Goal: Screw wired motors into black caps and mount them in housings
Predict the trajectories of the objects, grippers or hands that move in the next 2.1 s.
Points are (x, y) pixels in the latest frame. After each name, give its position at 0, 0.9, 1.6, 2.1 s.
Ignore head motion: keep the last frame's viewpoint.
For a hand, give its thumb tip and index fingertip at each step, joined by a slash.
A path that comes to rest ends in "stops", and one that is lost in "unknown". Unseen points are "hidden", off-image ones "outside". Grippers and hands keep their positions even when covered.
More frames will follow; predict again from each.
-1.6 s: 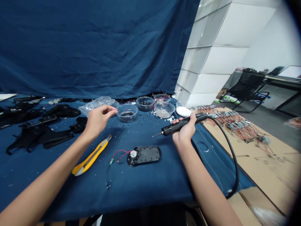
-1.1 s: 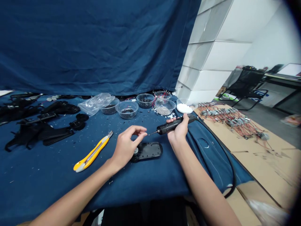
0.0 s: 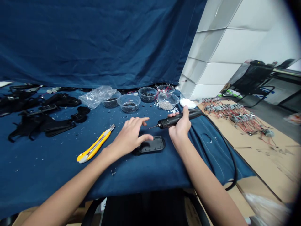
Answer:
black electric screwdriver: (179, 119) (181, 115) (152, 99) (148, 100)
black oval cap with wired motor: (149, 145) (152, 138) (148, 140) (148, 139)
left hand: (151, 141)/(149, 125) (149, 149)/(148, 132) (150, 148)/(147, 133) (151, 147)/(148, 130)
right hand: (187, 106)/(183, 111) (180, 105)/(181, 106) (136, 109)/(145, 98) (134, 109)/(142, 99)

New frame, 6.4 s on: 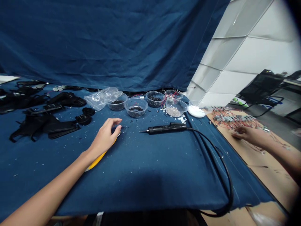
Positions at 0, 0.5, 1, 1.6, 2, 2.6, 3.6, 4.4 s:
yellow utility knife: (98, 159) (98, 159) (98, 159) (98, 159) (98, 159) (98, 159) (98, 159) (109, 162)
small silver motor with red wires: hidden (232, 137) (248, 119) (158, 146) (157, 147) (157, 147) (164, 144) (164, 144)
left hand: (121, 126)/(122, 121) (122, 127)/(123, 122) (123, 127)/(124, 123) (132, 130)/(133, 127) (162, 117)/(162, 114) (166, 110)/(164, 111) (121, 148)/(120, 138) (105, 164)/(110, 162)

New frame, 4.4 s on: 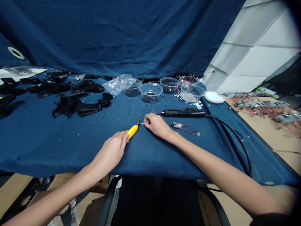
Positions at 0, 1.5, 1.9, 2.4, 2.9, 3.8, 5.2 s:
yellow utility knife: (130, 134) (131, 134) (130, 134) (131, 134) (132, 133) (131, 134) (110, 125)
small white plastic gear: (142, 124) (142, 123) (142, 123) (142, 123) (142, 123) (142, 123) (152, 130)
left hand: (128, 134)/(131, 135) (129, 137)/(129, 138) (130, 133)/(130, 140) (130, 133)/(130, 141) (127, 140)/(129, 142) (130, 137)/(128, 144) (152, 133)/(151, 128)
right hand: (147, 123)/(145, 124) (146, 124)/(145, 125) (146, 124)/(145, 125) (146, 124)/(145, 125) (146, 124)/(145, 126) (146, 124)/(145, 125) (152, 132)/(152, 132)

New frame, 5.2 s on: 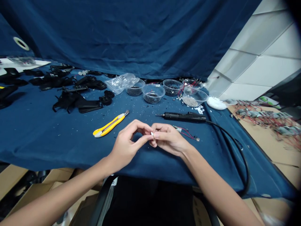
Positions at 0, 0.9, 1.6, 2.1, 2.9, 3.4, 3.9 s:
yellow utility knife: (111, 125) (111, 125) (111, 125) (111, 125) (125, 134) (126, 136) (127, 136)
small white plastic gear: (152, 134) (150, 130) (149, 127) (145, 126) (142, 126) stops
left hand: (152, 136)/(151, 131) (150, 131)/(149, 131) (149, 128)/(149, 128) (135, 124)/(136, 124) (124, 134)/(128, 132) (124, 136)/(128, 134) (127, 140)/(130, 134)
right hand: (152, 135)/(152, 135) (150, 133)/(151, 131) (150, 130)/(151, 125) (147, 127)/(147, 128) stops

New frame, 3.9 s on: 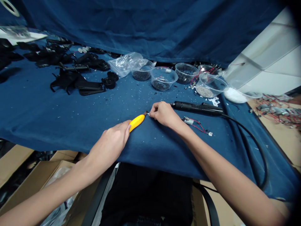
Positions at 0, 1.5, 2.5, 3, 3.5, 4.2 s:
yellow utility knife: (134, 124) (133, 125) (133, 125) (108, 106) stops
small white plastic gear: (148, 114) (148, 114) (148, 114) (150, 124) (163, 121) (176, 118)
left hand: (132, 128)/(136, 121) (129, 127)/(133, 124) (130, 128)/(133, 125) (139, 127)/(144, 113) (164, 124)/(161, 125) (176, 117)/(177, 119)
right hand: (153, 114)/(152, 116) (152, 114)/(152, 116) (153, 114)/(152, 116) (153, 126)/(152, 127) (187, 118)/(185, 110) (205, 116)/(214, 106)

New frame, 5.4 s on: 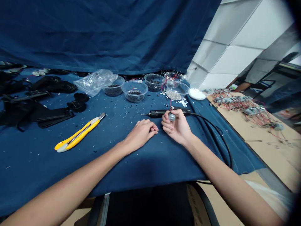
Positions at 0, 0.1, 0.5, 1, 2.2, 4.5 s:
small silver motor with red wires: (172, 117) (172, 117) (163, 127) (163, 125) (160, 126) (162, 122)
right hand: (170, 110)/(170, 119) (169, 109)/(169, 121) (159, 127)/(158, 127) (158, 127)/(161, 130) (155, 130)/(162, 132) (154, 111)/(150, 120)

